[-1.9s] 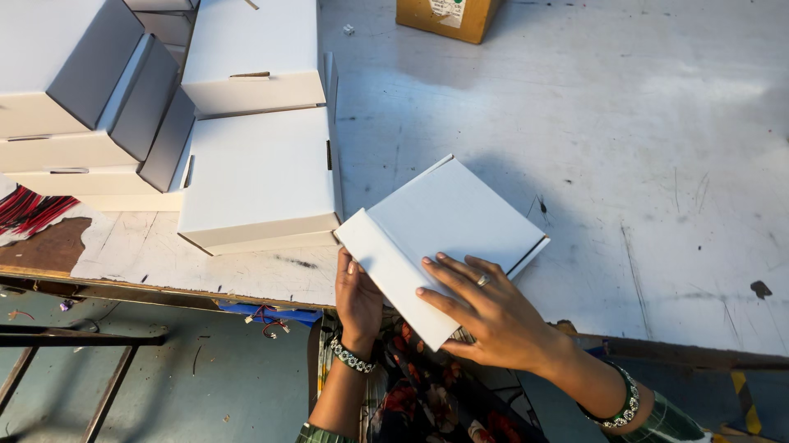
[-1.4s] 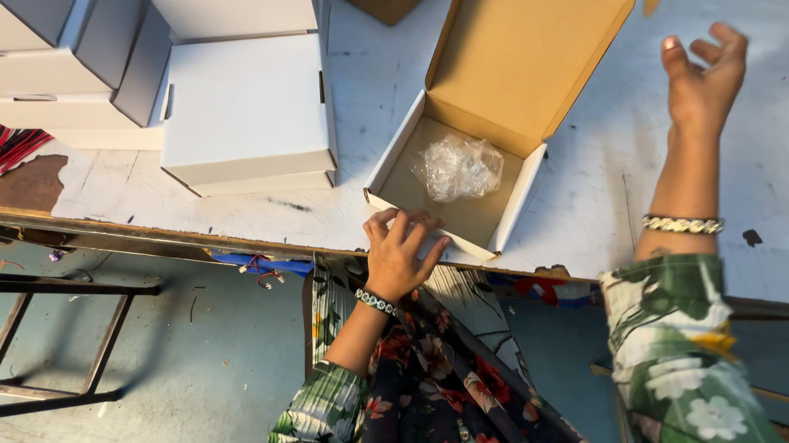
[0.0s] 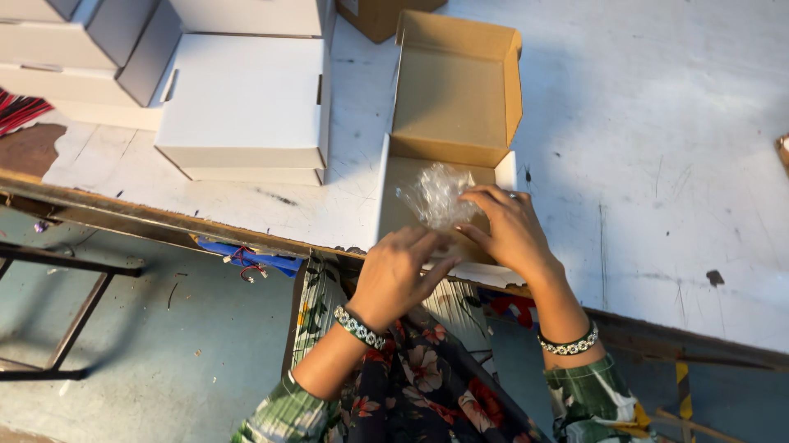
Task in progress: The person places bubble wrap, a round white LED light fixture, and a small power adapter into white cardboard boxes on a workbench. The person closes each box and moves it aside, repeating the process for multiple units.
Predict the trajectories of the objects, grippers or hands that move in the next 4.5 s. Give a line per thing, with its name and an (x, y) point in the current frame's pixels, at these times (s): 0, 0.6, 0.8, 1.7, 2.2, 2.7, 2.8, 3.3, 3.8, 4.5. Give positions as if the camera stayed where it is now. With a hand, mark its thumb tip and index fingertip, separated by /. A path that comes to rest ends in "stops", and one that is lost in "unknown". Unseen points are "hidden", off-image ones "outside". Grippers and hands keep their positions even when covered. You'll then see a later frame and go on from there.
white cardboard box: (446, 197) (470, 198) stops
clear plastic wrap: (439, 197) (459, 214) (457, 208) (472, 203) (484, 204) (496, 204) (497, 218) (501, 196) (516, 208) (517, 197)
left hand: (453, 265)/(446, 250) (428, 193)/(427, 186) (407, 183)/(409, 183) (469, 217)/(462, 197) (448, 220)/(464, 192) (439, 223)/(476, 202) (445, 234)/(480, 199) (455, 217)/(460, 156) (448, 219)/(450, 161) (497, 244)/(501, 191)
right hand: (457, 231)/(459, 200) (509, 199)/(500, 212) (521, 198)/(514, 211) unknown

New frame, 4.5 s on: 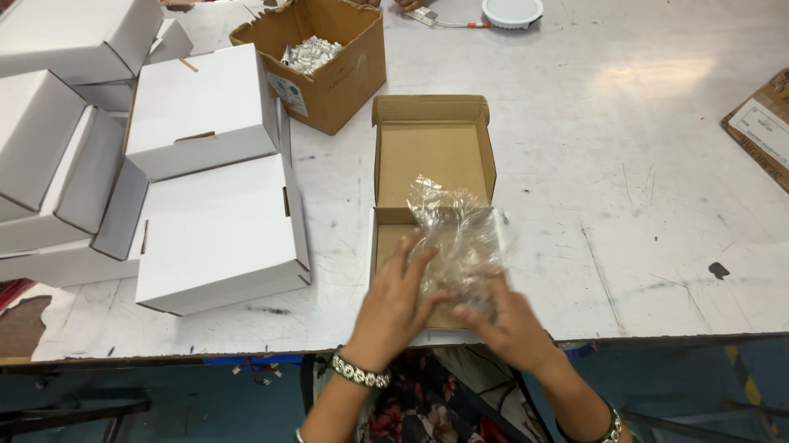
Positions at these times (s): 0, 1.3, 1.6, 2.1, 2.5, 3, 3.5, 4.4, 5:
clear plastic wrap: (454, 244) (431, 244) (430, 244) (430, 245) (430, 245) (431, 238) (434, 237) (434, 234) (420, 224)
round white LED light: (512, 10) (512, 10) (512, 10) (512, 10) (512, 10) (512, 10) (512, 10) (538, 89) (547, 112)
small white power adapter with wires: (422, 15) (422, 15) (422, 15) (422, 15) (422, 15) (422, 15) (422, 15) (429, 70) (437, 75)
left hand: (447, 295)/(433, 245) (434, 301)/(426, 273) (433, 301)/(426, 273) (433, 302)/(425, 274) (433, 303)/(425, 274) (371, 298)/(372, 284) (451, 284)/(420, 228) (437, 265)/(425, 229) (404, 251)/(395, 211)
right hand: (459, 308)/(464, 286) (443, 301)/(445, 270) (441, 301)/(443, 272) (440, 302)/(442, 273) (440, 302)/(441, 274) (440, 301)/(449, 276) (441, 304)/(450, 280) (570, 93)/(561, 109) (571, 116)/(569, 118)

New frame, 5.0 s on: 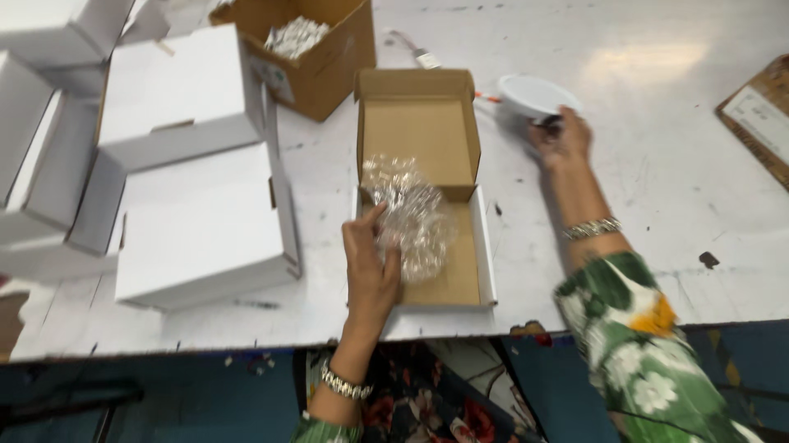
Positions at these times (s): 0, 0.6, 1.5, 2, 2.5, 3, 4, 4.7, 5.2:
white cardboard box: (423, 228) (410, 248) (389, 241) (389, 241) (389, 241) (389, 241) (394, 227) (387, 234) (392, 216)
clear plastic wrap: (409, 219) (438, 230) (429, 179) (450, 160) (468, 193) (374, 241) (393, 217) (386, 224) (386, 218)
round white LED light: (539, 98) (754, 280) (512, 242) (471, 215) (477, 190) (363, 271) (390, 240) (377, 247) (386, 237)
small white power adapter with wires: (425, 59) (543, 269) (595, 278) (559, 291) (540, 272) (523, 255) (457, 207) (438, 239) (442, 251)
left hand: (393, 248)/(383, 206) (433, 212)/(429, 205) (474, 235)/(485, 206) (520, 286)/(545, 266) (502, 349)/(519, 324) (357, 298)/(358, 279) (396, 297)/(389, 265) (422, 289)/(414, 279) (420, 272)/(419, 225)
right hand: (563, 103)/(561, 105) outside/(773, 239) (542, 260)/(544, 256) (520, 260)/(523, 230) (491, 251)/(495, 231) (406, 277)/(398, 270) (455, 240)/(456, 206) (447, 249)/(454, 252) (465, 103)/(433, 122)

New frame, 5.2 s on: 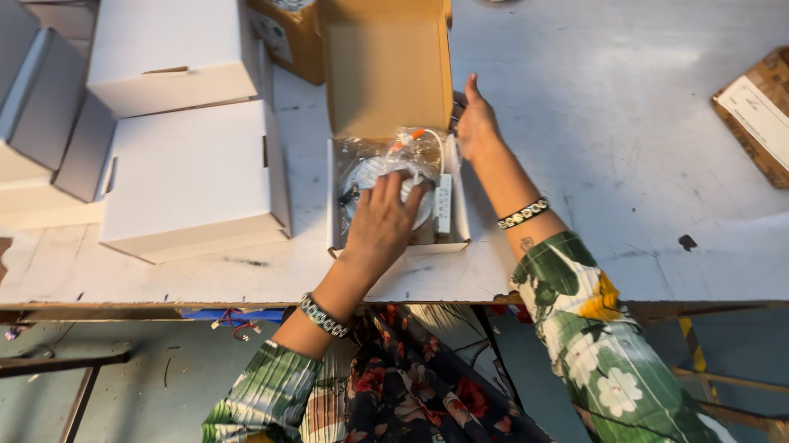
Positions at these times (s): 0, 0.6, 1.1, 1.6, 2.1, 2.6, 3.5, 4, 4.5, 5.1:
white cardboard box: (394, 178) (399, 181) (385, 186) (408, 215) (413, 199) (408, 198) (388, 223) (414, 209) (416, 200) (401, 206)
clear plastic wrap: (388, 178) (397, 187) (380, 198) hidden hidden hidden hidden hidden hidden hidden
round white LED light: (387, 194) (389, 202) (375, 206) hidden hidden hidden hidden hidden hidden hidden
left hand: (418, 232)/(420, 185) (420, 236)/(433, 186) (298, 185)/(244, 124) (369, 289)/(352, 247) (421, 271)/(418, 255) (474, 262)/(461, 206) (370, 325)/(350, 286) (359, 283)/(353, 267) (360, 283)/(350, 267) (370, 290)/(355, 272)
right hand: (474, 72)/(440, 92) (495, 139)/(483, 120) (477, 184)/(517, 101) (484, 258)/(476, 236) (505, 207)/(492, 194) (501, 207)/(491, 195) (473, 267)/(468, 245) (502, 252)/(496, 247) stops

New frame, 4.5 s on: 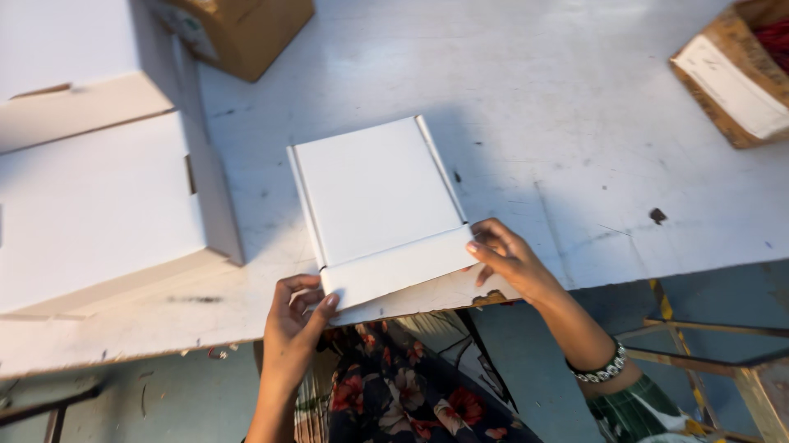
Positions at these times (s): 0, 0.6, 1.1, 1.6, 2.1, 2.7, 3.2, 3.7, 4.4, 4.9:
white cardboard box: (382, 207) (370, 214) (370, 219) (415, 204) (488, 175) (605, 115) (599, 145) stops
white cardboard box: (105, 215) (105, 215) (105, 215) (105, 215) (105, 215) (105, 215) (105, 215) (106, 263) (373, 241) (401, 217)
left hand: (332, 297)/(319, 281) (344, 306)/(326, 286) (344, 306)/(327, 252) (358, 255)/(360, 220) (354, 280)/(318, 233) (221, 367)/(219, 343) (17, 305)/outside (26, 356)/(3, 336) (340, 300)/(284, 270) (349, 273)/(308, 212)
right hand: (471, 249)/(467, 241) (476, 250)/(471, 237) (463, 267)/(447, 217) (471, 279)/(476, 244) (461, 249)/(440, 216) (552, 135)/(562, 100) (372, 245)/(357, 215) (241, 313)/(246, 223) (419, 252)/(412, 193) (466, 225)/(486, 158)

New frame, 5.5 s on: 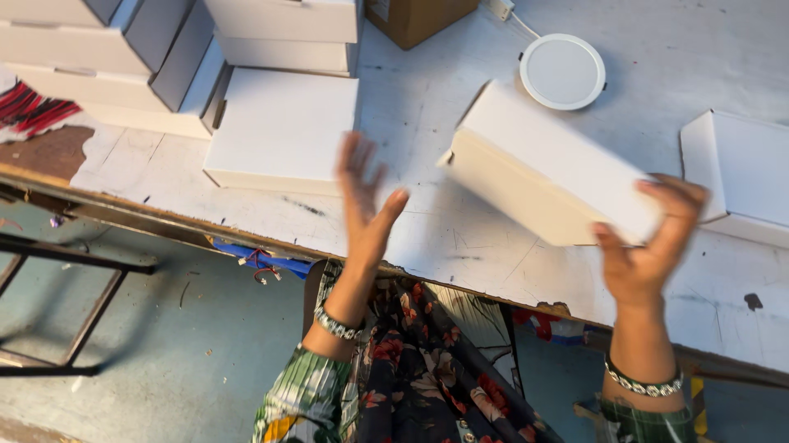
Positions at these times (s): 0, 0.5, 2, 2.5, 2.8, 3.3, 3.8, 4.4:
white cardboard box: (552, 170) (483, 220) (468, 204) (479, 188) (477, 166) (470, 162) (473, 183) (473, 183)
clear plastic wrap: hidden hidden (474, 221) (475, 200) (481, 176) (501, 191) (467, 249) (508, 159)
left hand: (420, 198)/(367, 136) (426, 265)/(420, 212) outside (454, 198)/(459, 183) (448, 179)/(453, 171) (464, 207)/(463, 201) (454, 163)/(456, 150) (444, 150)/(456, 118)
right hand: (587, 229)/(636, 186) (514, 298)/(537, 256) (465, 286)/(471, 280) (480, 253)/(485, 214) (515, 179)/(549, 112) (469, 120)/(470, 82) (525, 180)/(524, 167) (625, 104)/(631, 97)

